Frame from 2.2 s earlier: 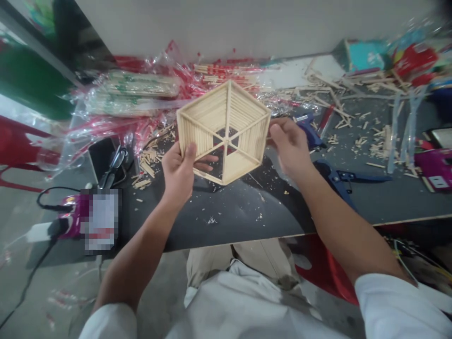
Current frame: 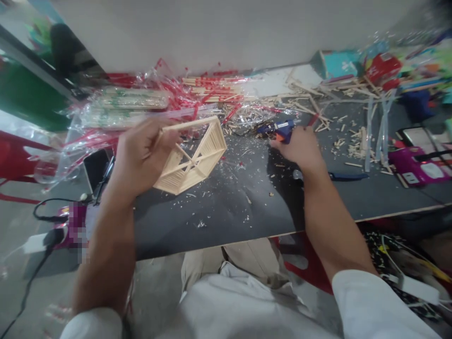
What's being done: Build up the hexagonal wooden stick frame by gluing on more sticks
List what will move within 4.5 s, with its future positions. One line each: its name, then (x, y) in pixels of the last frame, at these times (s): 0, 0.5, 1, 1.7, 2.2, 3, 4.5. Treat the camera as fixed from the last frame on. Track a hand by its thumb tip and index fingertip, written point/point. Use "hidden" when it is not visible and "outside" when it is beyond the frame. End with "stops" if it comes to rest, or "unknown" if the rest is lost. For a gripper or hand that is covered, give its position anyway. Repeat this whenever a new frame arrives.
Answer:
hexagonal wooden stick frame: (191, 157) (184, 141) (181, 142) (182, 142) (180, 141) (184, 149) (208, 174)
blue hot glue gun: (281, 130) (274, 115) (244, 130) (239, 130) (243, 127) (265, 123) (259, 129)
left hand: (177, 131)/(185, 141) (177, 116)/(169, 126) (184, 107)/(168, 126) (181, 106)/(170, 127) (180, 112)/(169, 126) (169, 109)/(169, 127) (203, 142)/(204, 151)
right hand: (268, 141)/(288, 132) (253, 129)/(272, 121) (234, 144)/(243, 137) (233, 144)/(239, 138) (239, 141)/(244, 136) (247, 137)/(266, 120) (247, 146)/(257, 131)

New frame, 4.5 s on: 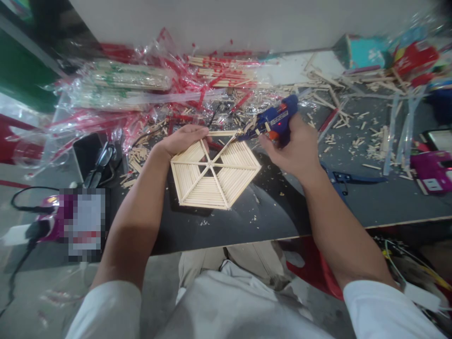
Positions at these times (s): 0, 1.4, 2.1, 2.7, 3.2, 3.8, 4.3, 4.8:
blue hot glue gun: (277, 119) (270, 125) (276, 122) (284, 116) (270, 123) (277, 120) stops
right hand: (259, 139)/(271, 122) (263, 141)/(264, 128) (268, 139)/(269, 126) (257, 141)/(277, 116) (263, 143)/(264, 130) (259, 139)/(270, 128) (250, 145)/(268, 127) (260, 139)/(268, 126)

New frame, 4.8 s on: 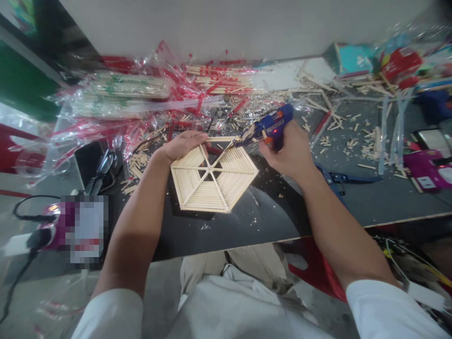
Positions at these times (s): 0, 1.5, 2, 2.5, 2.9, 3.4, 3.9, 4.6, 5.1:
blue hot glue gun: (273, 124) (265, 130) (271, 127) (279, 121) (288, 116) (285, 116) (268, 125) (264, 129) (268, 128)
right hand: (258, 142)/(265, 130) (260, 147)/(260, 133) (265, 144)/(266, 133) (276, 139)/(276, 125) (264, 138)/(282, 120) (268, 136)/(278, 122) (265, 145)/(269, 135) (263, 146)/(266, 142) (269, 146)/(269, 138)

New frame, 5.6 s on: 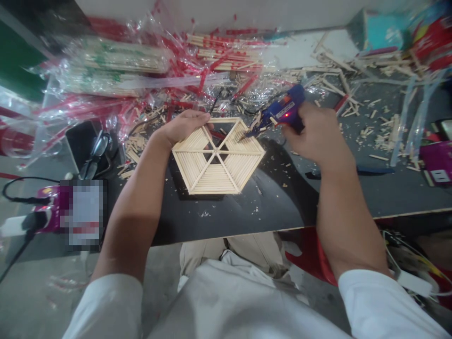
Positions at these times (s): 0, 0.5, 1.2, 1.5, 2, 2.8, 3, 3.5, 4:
hexagonal wooden stick frame: (217, 154) (216, 155) (215, 157) (215, 158) (215, 157) (215, 158) (215, 158) (214, 142) (215, 182)
blue hot glue gun: (283, 108) (294, 107) (311, 95) (280, 108) (273, 112) (282, 108) (289, 102) (299, 106) (302, 104)
left hand: (207, 117)/(211, 129) (209, 117)/(212, 130) (208, 119)/(211, 131) (208, 120)/(212, 131) (209, 120)/(211, 131) (209, 120)/(211, 132) (211, 120)/(211, 132) (205, 93)/(206, 109) (229, 212)/(232, 206)
right hand: (284, 129)/(284, 119) (294, 125)/(295, 113) (274, 129)/(299, 97) (269, 128)/(273, 112) (272, 131)/(272, 123) (286, 126)/(283, 115) (290, 120)/(289, 110) (284, 123)/(299, 120) (286, 119)/(300, 113)

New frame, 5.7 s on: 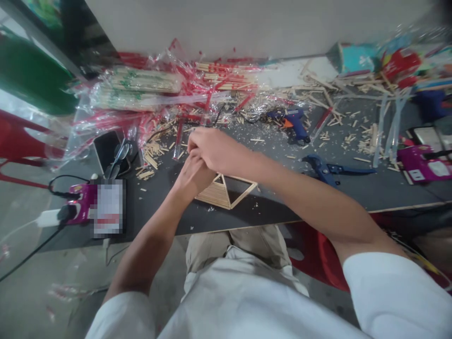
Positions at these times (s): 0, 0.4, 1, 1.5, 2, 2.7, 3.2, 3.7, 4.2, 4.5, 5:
hexagonal wooden stick frame: (222, 176) (222, 176) (227, 173) (225, 175) (232, 179) stops
short wooden stick: (257, 140) (257, 140) (257, 140) (257, 140) (257, 140) (257, 134) (235, 167) (232, 167) (233, 165) stops
left hand: (216, 162)/(221, 161) (198, 146)/(199, 146) (229, 178)/(232, 164) (205, 157)/(204, 147) (213, 163)/(209, 150) (229, 178)/(223, 155) (229, 174)/(225, 159) (228, 171)/(227, 164) (230, 165)/(231, 171) stops
right hand: (192, 151)/(192, 156) (257, 125)/(255, 126) (264, 137)/(256, 136) (263, 139)/(256, 135) (272, 133)/(267, 130) (261, 138)/(260, 137) (239, 169)/(240, 171) (238, 168)/(239, 170) (238, 168)/(240, 171) (239, 168)/(239, 170) (239, 168)/(238, 167)

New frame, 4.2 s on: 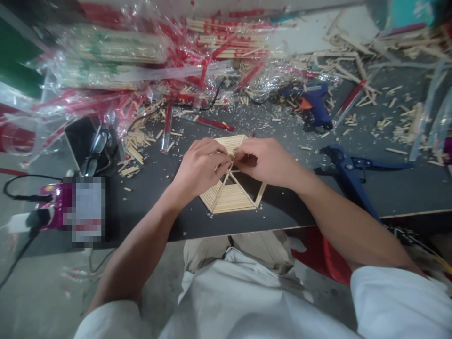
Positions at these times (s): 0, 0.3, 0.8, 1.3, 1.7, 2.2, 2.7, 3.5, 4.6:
blue cutting pliers: (347, 168) (347, 168) (347, 168) (347, 168) (347, 168) (347, 168) (347, 168) (353, 172) (253, 173)
short wooden stick: (232, 161) (233, 160) (234, 159) (241, 157) (239, 158) (239, 158) (233, 151) hidden (232, 158)
left hand: (229, 160)/(230, 167) (226, 161)/(231, 165) (227, 161)/(230, 165) (233, 159)/(238, 160) (230, 159)/(238, 160) (229, 161)/(240, 163) (224, 154)/(231, 148) (222, 157)/(225, 155) (229, 162)/(228, 164)
right hand: (238, 164)/(241, 167) (240, 163)/(240, 167) (239, 164)/(238, 162) (238, 161)/(242, 158) (234, 162)/(247, 159) (236, 167)/(246, 164) (236, 150)/(243, 154) (347, 183)/(359, 158) (253, 189)/(247, 185)

